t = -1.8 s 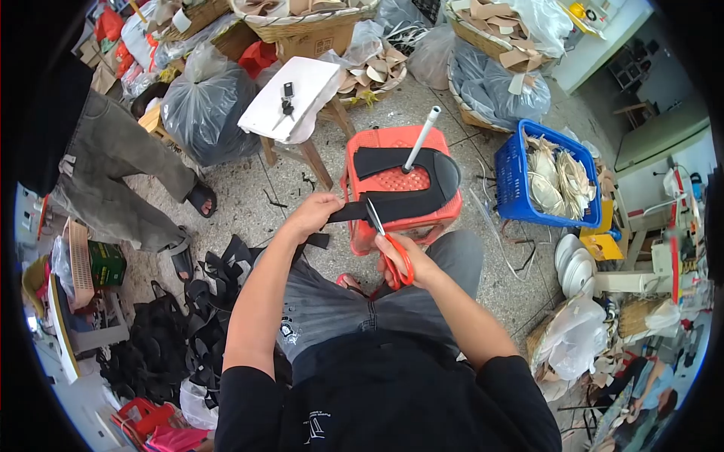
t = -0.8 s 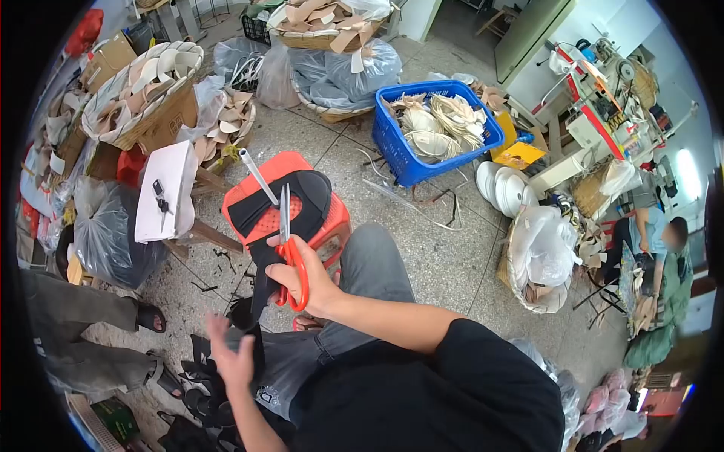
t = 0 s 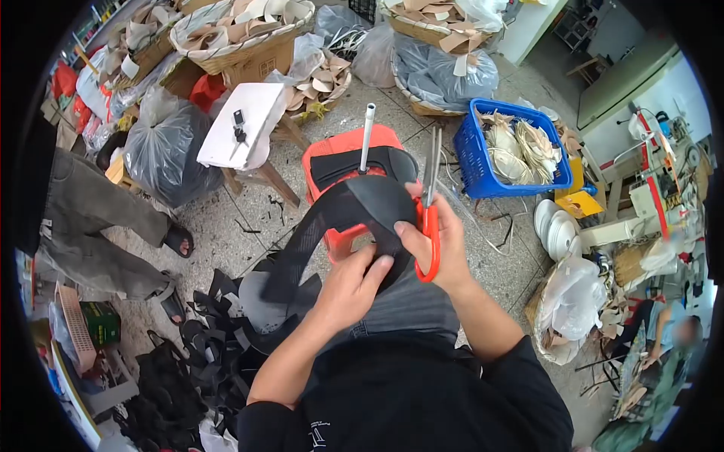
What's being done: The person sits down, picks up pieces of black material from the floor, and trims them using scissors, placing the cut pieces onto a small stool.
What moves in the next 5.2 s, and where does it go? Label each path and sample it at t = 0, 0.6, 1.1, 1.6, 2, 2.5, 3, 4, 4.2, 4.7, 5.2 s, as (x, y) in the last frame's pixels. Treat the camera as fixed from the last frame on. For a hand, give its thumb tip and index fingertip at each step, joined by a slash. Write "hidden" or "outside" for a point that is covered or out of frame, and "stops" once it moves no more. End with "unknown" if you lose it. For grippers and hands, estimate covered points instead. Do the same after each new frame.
orange-handled scissors: (429, 215) (466, 122) (424, 163) (414, 187) (358, 239) (356, 228) (371, 211) (430, 150) (421, 158) (380, 245) (362, 236)
black U-shaped fabric piece: (362, 209) (364, 134) (379, 188) (370, 178) (370, 178) (370, 178) (370, 178) (370, 178) hidden hidden hidden
black U-shaped fabric piece: hidden hidden (288, 264) (284, 269) (283, 267) (292, 238) (318, 227) (388, 178) stops
black U-shaped fabric piece: hidden hidden hidden hidden hidden hidden hidden (294, 271) (299, 246) (306, 238) (301, 235)
left hand: (381, 260)/(377, 269) (288, 249)/(288, 236) (308, 225)/(310, 233) (305, 214)/(304, 221) (306, 209)/(305, 217) (302, 215)/(299, 227) (205, 223)/(230, 216) (306, 246)/(310, 257) (305, 236)/(307, 248) (301, 226)/(304, 238) (298, 229)/(304, 237)
right hand: (402, 231)/(407, 191) (417, 131)/(419, 75) (412, 160)/(420, 141) (402, 183)/(411, 178) (347, 230)/(349, 251) (336, 232)/(340, 233) (348, 227)/(350, 197) (415, 152)/(422, 136) (412, 161)/(421, 149) (373, 234)/(370, 251) (345, 236)/(348, 240)

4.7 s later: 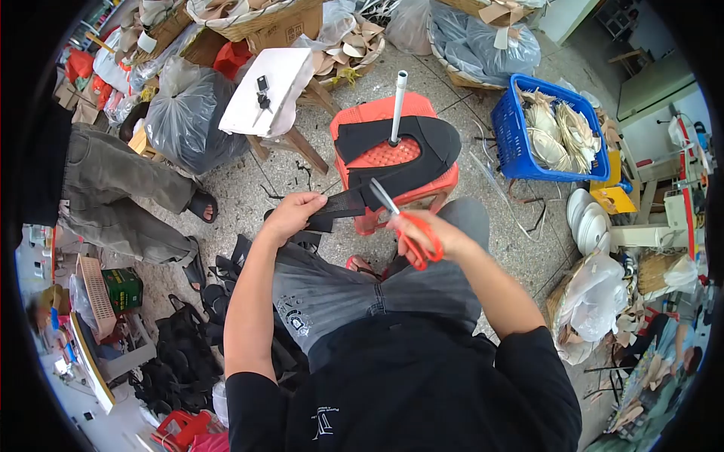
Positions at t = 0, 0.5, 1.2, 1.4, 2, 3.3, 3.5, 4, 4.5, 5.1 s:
orange-handled scissors: (405, 226) (386, 215) (369, 214) (333, 242) (447, 184) (384, 219) (384, 215) (336, 246) (401, 202) (503, 84)
black U-shaped fabric piece: (328, 211) (322, 208) (331, 239) (294, 232) (402, 178) (421, 155) stops
black U-shaped fabric piece: hidden hidden hidden hidden hidden (327, 182) (327, 183) (282, 196) (353, 223) (425, 89)
left hand: (321, 199)/(325, 212) (318, 202)/(324, 211) (302, 268)/(280, 249) (310, 240)/(316, 231) (338, 283)/(331, 270) (315, 190)/(319, 206) (315, 191)/(320, 209) (267, 178)/(288, 177) (347, 251)/(350, 245) (338, 256)/(333, 230)
right hand: (399, 214)/(395, 231) (367, 215)/(370, 219) (340, 237)/(342, 199) (325, 257)/(328, 209) (409, 200)/(411, 138) (372, 212)/(373, 230) (371, 208)/(373, 226) (325, 266)/(325, 236) (369, 223)/(374, 185) (449, 93)/(460, 38)

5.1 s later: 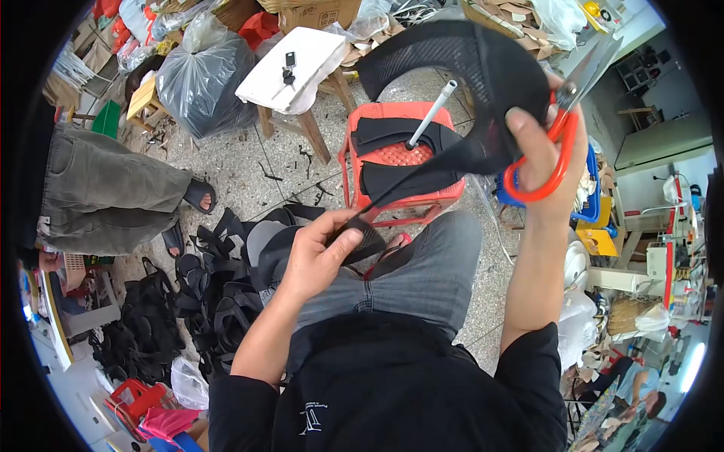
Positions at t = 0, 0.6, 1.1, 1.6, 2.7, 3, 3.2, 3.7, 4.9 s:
orange-handled scissors: (559, 124) (477, 151) (391, 220) (381, 214) (541, 169) (553, 158) (563, 125) (505, 127) (391, 226)
black U-shaped fabric piece: (486, 107) (434, 166) (437, 160) (437, 160) (437, 160) (437, 160) (437, 160) (437, 160) hidden
black U-shaped fabric piece: (360, 240) (343, 181) (344, 175) (315, 165) (468, 130) (482, 124) (498, 100) (458, 138) (434, 167)
black U-shaped fabric piece: hidden hidden hidden hidden hidden (345, 260) (355, 256) (340, 178) (338, 183)
left hand: (361, 245)/(358, 217) (338, 186)/(341, 195) (339, 184)/(336, 191) (317, 174)/(327, 178) (354, 242)/(351, 218) (353, 262)/(334, 225) (358, 261)/(345, 225) (324, 183)/(330, 202) (326, 184)/(325, 199)
right hand: (515, 119)/(533, 76) (462, 153)/(478, 146) (386, 209)/(378, 226) (358, 224)/(364, 217) (501, 165)/(522, 125) (516, 150)/(533, 111) (533, 117)/(546, 87) (490, 128)/(492, 113) (371, 227)/(374, 227)

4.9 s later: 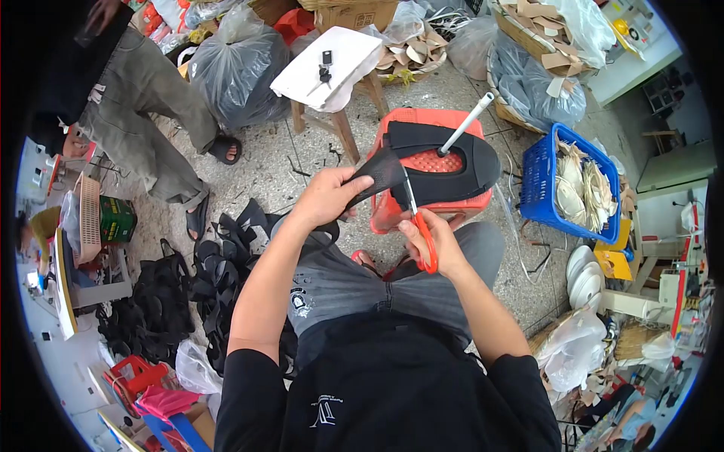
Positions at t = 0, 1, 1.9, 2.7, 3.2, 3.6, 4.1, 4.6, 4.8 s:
orange-handled scissors: (420, 226) (545, 193) (553, 135) (514, 173) (547, 175) (535, 181) stops
black U-shaped fabric piece: (376, 177) (479, 194) (509, 133) (466, 176) (469, 168) stops
black U-shaped fabric piece: hidden hidden (345, 232) (364, 211) (319, 244) stops
left hand: (360, 179)/(358, 193) (398, 274)/(394, 236) (358, 209)/(354, 216) (374, 203)/(371, 208) (230, 222)/(288, 122) (127, 410)/(90, 375) unknown
right hand: (401, 225)/(403, 226) (524, 192)/(534, 163) (539, 126)/(545, 114) (500, 167)/(517, 164) (530, 165)/(541, 157) (522, 172)/(530, 163) (523, 171)/(527, 161) stops

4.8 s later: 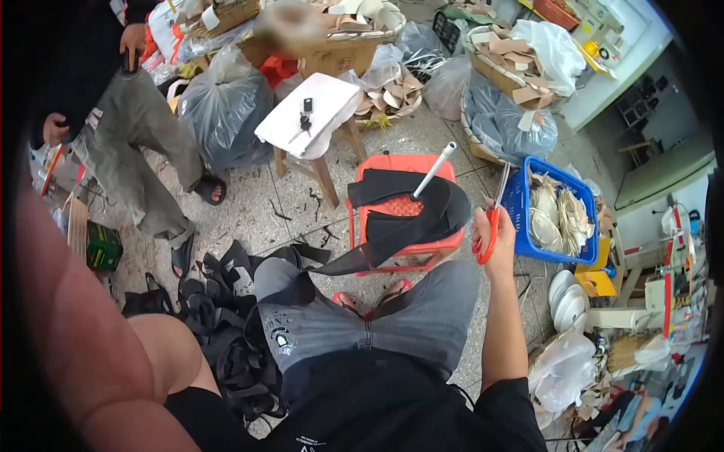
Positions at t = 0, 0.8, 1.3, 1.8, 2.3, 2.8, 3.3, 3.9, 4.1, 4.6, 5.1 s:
orange-handled scissors: (493, 218) (501, 219) (491, 224) (471, 209) (476, 199) (402, 269) (390, 260) (410, 261) (428, 247) (476, 250) (516, 198)
black U-shaped fabric piece: (430, 212) (430, 212) (430, 212) (438, 218) (437, 215) (447, 211) stops
black U-shaped fabric piece: (296, 287) (296, 287) (296, 287) (296, 287) (337, 249) (339, 235) (344, 236) (367, 240) (375, 254) (419, 219) (465, 190)
left hand: (158, 359)/(106, 301) (234, 346)/(216, 263) (263, 344)/(262, 246) (346, 253)/(339, 227) (339, 233)/(338, 241) (339, 224)/(338, 233) (342, 227)/(341, 236) (340, 179)/(359, 176) (342, 233)/(359, 231) (404, 264)/(408, 258) (366, 305)/(370, 299)
right hand: (481, 211)/(487, 202) (491, 210)/(494, 201) (478, 219)/(476, 211) (450, 212)/(468, 203) (464, 204)/(479, 191) (399, 260)/(393, 273) (379, 252)/(378, 264) (380, 268)/(396, 240) (401, 264)/(411, 232) (436, 256)/(455, 219) (487, 200)/(499, 165)

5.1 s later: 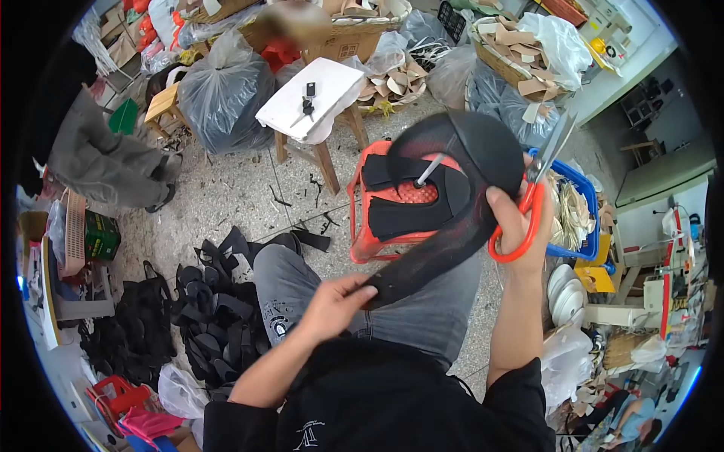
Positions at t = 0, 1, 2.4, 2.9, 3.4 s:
orange-handled scissors: (528, 192) (398, 266) (445, 227) (478, 226) (447, 203)
black U-shaped fabric piece: (475, 181) (370, 176) stops
black U-shaped fabric piece: hidden (352, 228) (398, 251) (417, 220) (407, 228)
left hand: (369, 296)/(373, 290) (357, 218)/(357, 226) (383, 288)/(384, 279) (352, 307)/(350, 286) (339, 283)/(345, 279)
right hand: (499, 193)/(512, 157) (393, 259)/(387, 271) (418, 241)/(427, 212) (442, 229)/(458, 201) (434, 215)/(440, 182)

